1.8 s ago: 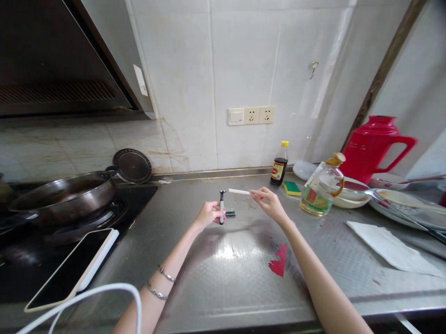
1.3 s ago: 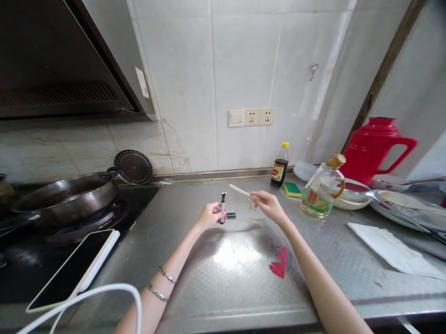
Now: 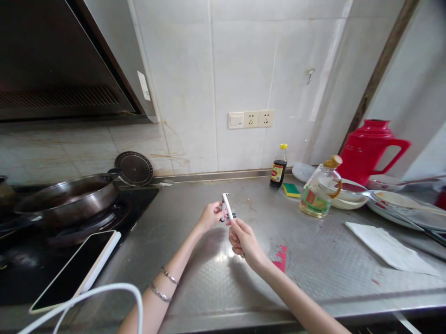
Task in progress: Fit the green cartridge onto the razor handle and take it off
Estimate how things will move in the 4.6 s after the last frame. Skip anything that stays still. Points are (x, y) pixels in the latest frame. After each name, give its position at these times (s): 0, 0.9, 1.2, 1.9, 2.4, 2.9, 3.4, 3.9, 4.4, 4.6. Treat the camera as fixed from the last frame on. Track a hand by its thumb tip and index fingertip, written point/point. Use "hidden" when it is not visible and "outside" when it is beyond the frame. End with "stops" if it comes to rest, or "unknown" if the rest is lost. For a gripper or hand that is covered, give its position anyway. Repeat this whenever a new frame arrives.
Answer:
white toothbrush: (231, 217) (237, 213) (232, 219) (245, 216) (233, 222) (237, 218) (238, 218) (229, 224) (227, 220) (243, 198)
right hand: (231, 218)/(228, 225) (234, 216)/(232, 223) (232, 219)/(229, 226) (247, 227)/(244, 212) (241, 236)/(235, 218) (240, 235)/(237, 217) (241, 235)/(240, 216) (236, 238)/(232, 219) (232, 235)/(228, 217) (245, 206)/(243, 193)

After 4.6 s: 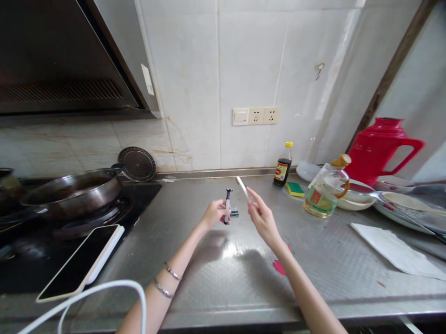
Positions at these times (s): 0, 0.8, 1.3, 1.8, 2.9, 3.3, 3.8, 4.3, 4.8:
black and silver razor handle: (227, 207) (225, 208) (226, 213) (227, 214) (229, 218) (229, 218) (229, 218) (227, 210) (228, 208)
white toothbrush: (247, 196) (242, 196) (241, 196) (240, 197) (241, 199) (241, 198) (243, 200) (250, 202) (244, 224)
left hand: (232, 212)/(230, 210) (228, 211)/(227, 207) (232, 217)/(231, 213) (231, 218)/(230, 214) (234, 223)/(232, 218) (236, 223)/(232, 219) (235, 223)/(232, 219) (234, 214)/(232, 208) (231, 214)/(232, 205)
right hand: (250, 204)/(247, 190) (242, 198)/(240, 196) (239, 196)/(238, 199) (238, 196)/(237, 199) (239, 198)/(239, 201) (240, 198)/(240, 201) (241, 199)/(241, 202) (246, 195)/(243, 197) (239, 210)/(237, 218)

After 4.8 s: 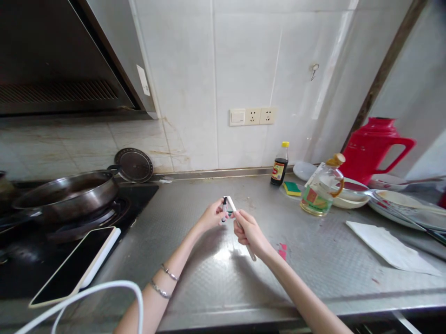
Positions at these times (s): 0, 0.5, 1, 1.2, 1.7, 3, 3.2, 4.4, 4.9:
white toothbrush: (240, 225) (238, 226) (239, 222) (238, 226) (239, 228) (237, 225) (235, 230) (240, 215) (236, 217)
right hand: (235, 210)/(233, 218) (234, 210)/(232, 218) (235, 207)/(232, 215) (234, 209)/(233, 218) (235, 211)/(233, 220) (234, 211)/(233, 220) (231, 215)/(228, 223) (242, 222)/(237, 206) (238, 223)/(233, 208)

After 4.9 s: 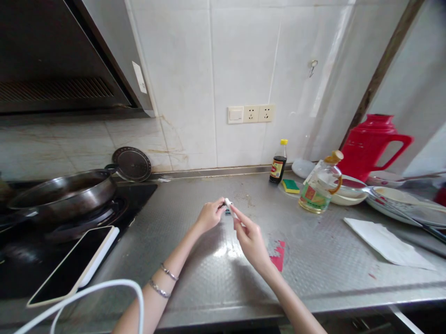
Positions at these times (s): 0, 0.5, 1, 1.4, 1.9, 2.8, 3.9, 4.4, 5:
white toothbrush: (234, 215) (239, 214) (235, 215) (232, 218) (239, 195) (236, 193) (232, 202) stops
right hand: (237, 221)/(232, 205) (239, 223)/(235, 206) (237, 223)/(231, 205) (236, 226)/(230, 209) (238, 196)/(231, 190) (235, 194)/(229, 189) (233, 202)/(228, 193) (235, 204)/(230, 194) (236, 205)/(231, 195)

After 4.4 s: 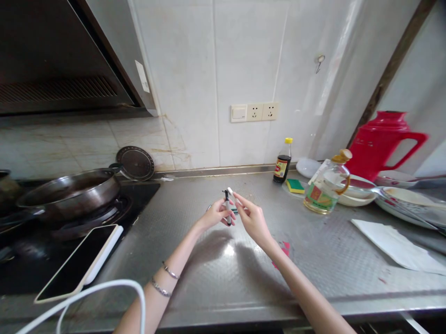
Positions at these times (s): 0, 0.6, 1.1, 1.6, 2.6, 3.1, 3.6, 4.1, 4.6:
black and silver razor handle: (228, 208) (226, 206) (228, 206) (227, 205) (227, 203) (226, 203) (225, 205) (222, 200) (224, 209)
white toothbrush: (238, 202) (239, 202) (239, 199) (240, 197) (245, 209) (243, 218) (236, 216) (233, 215) (236, 194)
left hand: (236, 211)/(235, 205) (234, 209)/(232, 204) (236, 210)/(232, 204) (235, 209)/(231, 202) (228, 207)/(230, 207) (226, 206)/(230, 207) (223, 206)/(230, 207) (224, 207)/(227, 202) (231, 210)/(228, 205)
right hand: (239, 204)/(234, 194) (240, 205)/(235, 194) (240, 203)/(234, 192) (241, 200)/(235, 189) (248, 215)/(242, 199) (244, 226)/(238, 209) (241, 224)/(233, 208) (238, 221)/(229, 207) (235, 198)/(232, 196)

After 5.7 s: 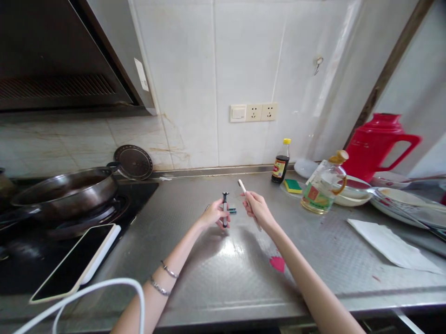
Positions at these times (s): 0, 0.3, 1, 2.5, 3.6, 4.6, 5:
white toothbrush: (249, 202) (242, 217) (237, 225) (244, 206) (241, 190) (245, 203) (232, 225)
left hand: (234, 213)/(229, 208) (234, 215)/(233, 208) (233, 213)/(232, 204) (233, 213)/(232, 208) (235, 215)/(233, 209) (226, 206)/(224, 200) (226, 207)/(224, 201)
right hand: (246, 192)/(242, 196) (236, 202)/(234, 208) (233, 207)/(232, 215) (243, 214)/(239, 198) (239, 192)/(232, 186) (245, 205)/(242, 204) (235, 224)/(232, 226)

